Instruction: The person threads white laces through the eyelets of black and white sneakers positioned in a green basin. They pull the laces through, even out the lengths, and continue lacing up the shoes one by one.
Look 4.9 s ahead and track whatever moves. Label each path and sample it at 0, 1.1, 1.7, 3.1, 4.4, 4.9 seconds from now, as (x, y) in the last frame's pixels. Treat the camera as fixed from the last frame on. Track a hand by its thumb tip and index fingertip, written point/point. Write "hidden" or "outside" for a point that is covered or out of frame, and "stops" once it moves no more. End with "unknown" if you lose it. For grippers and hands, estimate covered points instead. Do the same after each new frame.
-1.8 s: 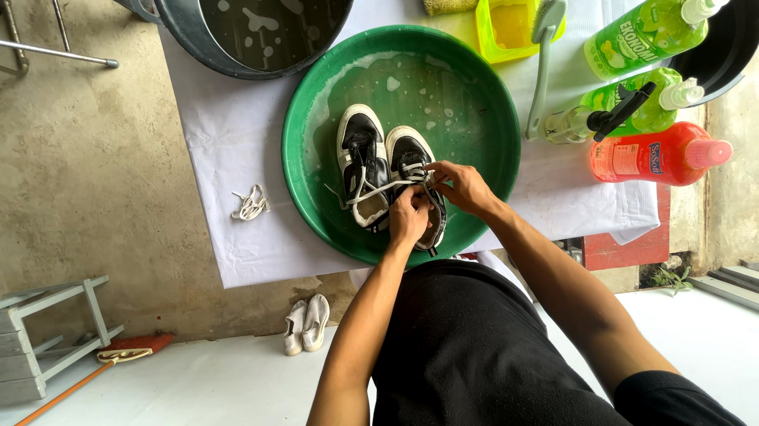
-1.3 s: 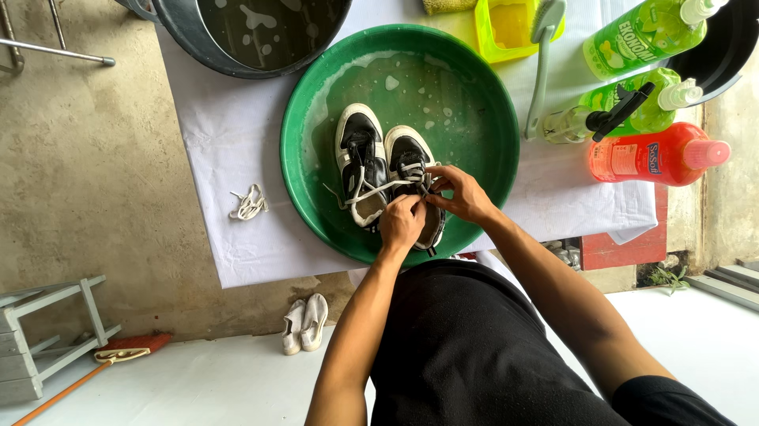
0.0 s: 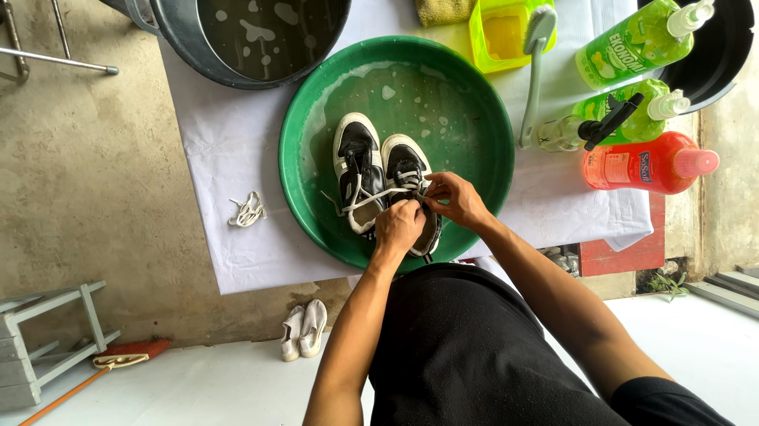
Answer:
left hand: (421, 209)/(417, 210) (417, 244)/(412, 247) (411, 217)/(399, 210) (398, 213)/(387, 210) (410, 217)/(397, 208) (428, 220)/(422, 212)
right hand: (428, 201)/(427, 178) (427, 204)/(427, 180) (427, 217)/(421, 192) (440, 208)/(441, 193) (422, 201)/(419, 194) (431, 207)/(429, 195)

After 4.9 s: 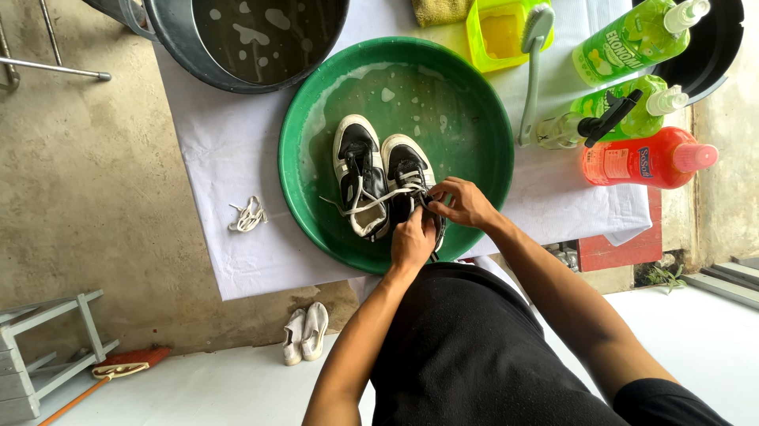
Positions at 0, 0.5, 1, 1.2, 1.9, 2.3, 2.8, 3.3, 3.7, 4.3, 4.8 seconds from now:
left hand: (431, 218)/(425, 210) (425, 206)/(427, 212) (422, 218)/(421, 222) (421, 218)/(418, 223) (396, 192)/(389, 196) (395, 190)/(393, 205) (396, 180)/(404, 194) (386, 182)/(391, 194) (386, 181)/(392, 193) (408, 204)/(394, 200) (404, 204)/(390, 203)
right hand: (433, 205)/(431, 193) (433, 219)/(426, 201) (433, 211)/(427, 198) (437, 211)/(430, 198) (441, 213)/(436, 198) (443, 214)/(437, 197) (431, 212)/(425, 203) (424, 220)/(418, 209) (419, 209)/(417, 197) (418, 212)/(412, 208) (418, 212)/(412, 208)

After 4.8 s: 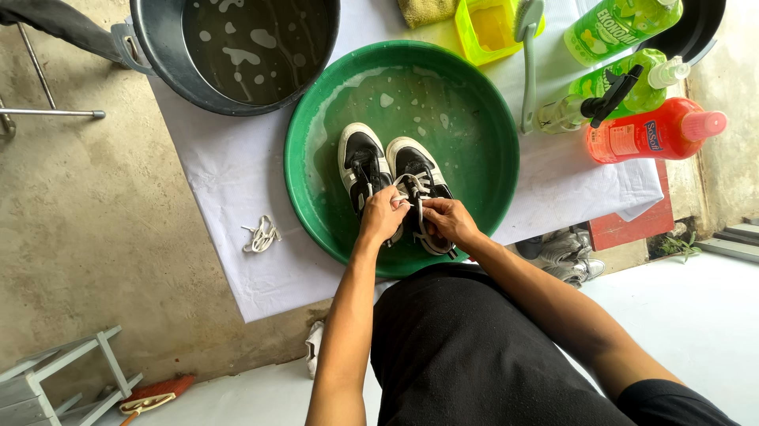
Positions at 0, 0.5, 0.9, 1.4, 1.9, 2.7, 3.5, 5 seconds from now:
left hand: (409, 204)/(395, 204) (412, 205)/(402, 206) (415, 206)/(402, 208) (415, 204)/(404, 206) (399, 190)/(397, 193) (413, 203)/(406, 201) (402, 192)/(404, 189) (403, 203)/(399, 192)
right hand: (424, 210)/(417, 206) (422, 208)/(415, 206) (423, 206)/(419, 207) (423, 203)/(419, 208) (446, 207)/(442, 204) (423, 207)/(420, 199) (445, 209)/(444, 207) (487, 191)/(490, 172)

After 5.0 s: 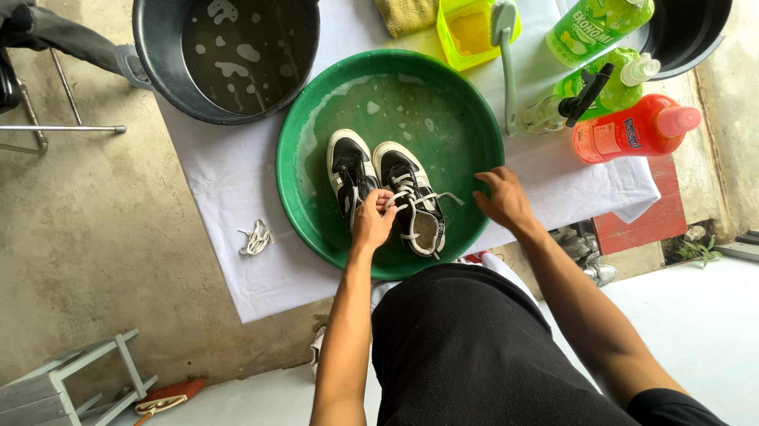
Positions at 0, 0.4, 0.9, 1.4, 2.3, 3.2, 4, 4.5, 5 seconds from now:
left hand: (394, 206)/(390, 196) (393, 204)/(391, 196) (398, 206)/(393, 195) (406, 209)/(395, 200) (398, 210)/(389, 201) (397, 212)/(395, 206) (395, 212)/(394, 205) (404, 214)/(396, 204) (409, 216)/(396, 201)
right hand: (477, 194)/(479, 175) (420, 204)/(421, 199) (432, 205)/(439, 202) (474, 198)/(471, 195) (433, 246)/(429, 242) (433, 198)/(429, 186) (431, 206)/(429, 200) (428, 212)/(430, 199) (442, 200)/(438, 179)

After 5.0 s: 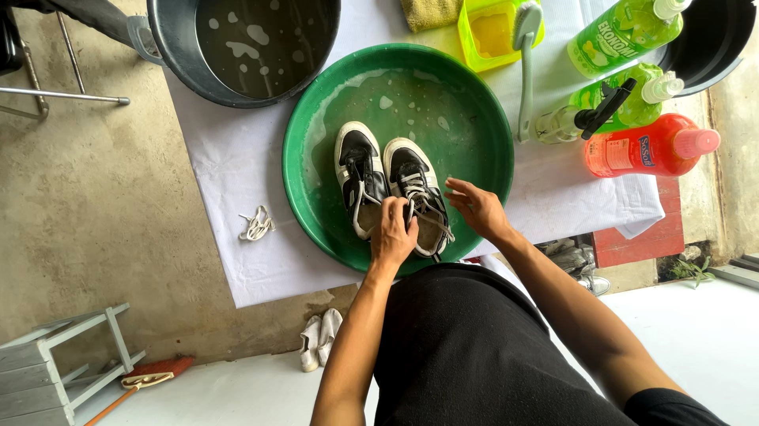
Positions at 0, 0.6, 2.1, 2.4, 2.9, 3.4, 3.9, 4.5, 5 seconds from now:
left hand: (416, 215)/(405, 199) (414, 222)/(418, 216) (407, 218)/(403, 220) (412, 216)/(403, 216) (401, 210)/(396, 201) (399, 213)/(391, 210) (408, 210)/(411, 201) (408, 224)/(395, 225) (410, 216)/(408, 197)
right hand: (451, 202)/(449, 181) (438, 220)/(434, 200) (430, 232)/(429, 227) (431, 234)/(427, 230) (440, 206)/(440, 188) (442, 202)/(444, 189) (434, 208)/(418, 198) (444, 221)/(439, 212) (440, 199)/(451, 189)

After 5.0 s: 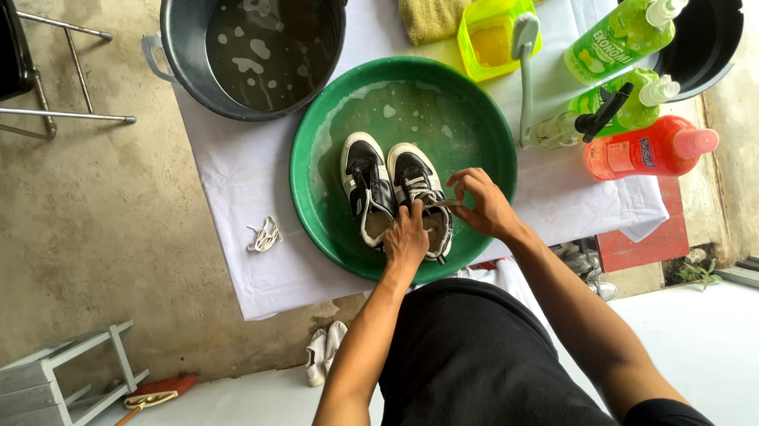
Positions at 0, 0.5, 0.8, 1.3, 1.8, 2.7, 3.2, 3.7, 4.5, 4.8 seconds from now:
white shoelace: (422, 196) (424, 198) (429, 198) (427, 195) (420, 195) (416, 195) (416, 194) (412, 199) (402, 197) (402, 196)
left hand: (419, 226)/(416, 207) (426, 231)/(423, 231) (417, 211)/(412, 208) (416, 165)/(414, 157) (399, 153)/(390, 151) (406, 216)/(401, 219) (413, 221)/(407, 217) (397, 213)/(392, 202) (344, 199)/(331, 186) (331, 199)/(321, 189)
right hand: (450, 208)/(461, 197) (453, 195)/(451, 188) (453, 191)/(445, 181) (434, 157)/(428, 150) (429, 152)/(429, 150) (456, 175)/(449, 168) (432, 177)/(423, 170) (404, 190)/(399, 186) (430, 208)/(420, 191) (434, 226)/(424, 211)

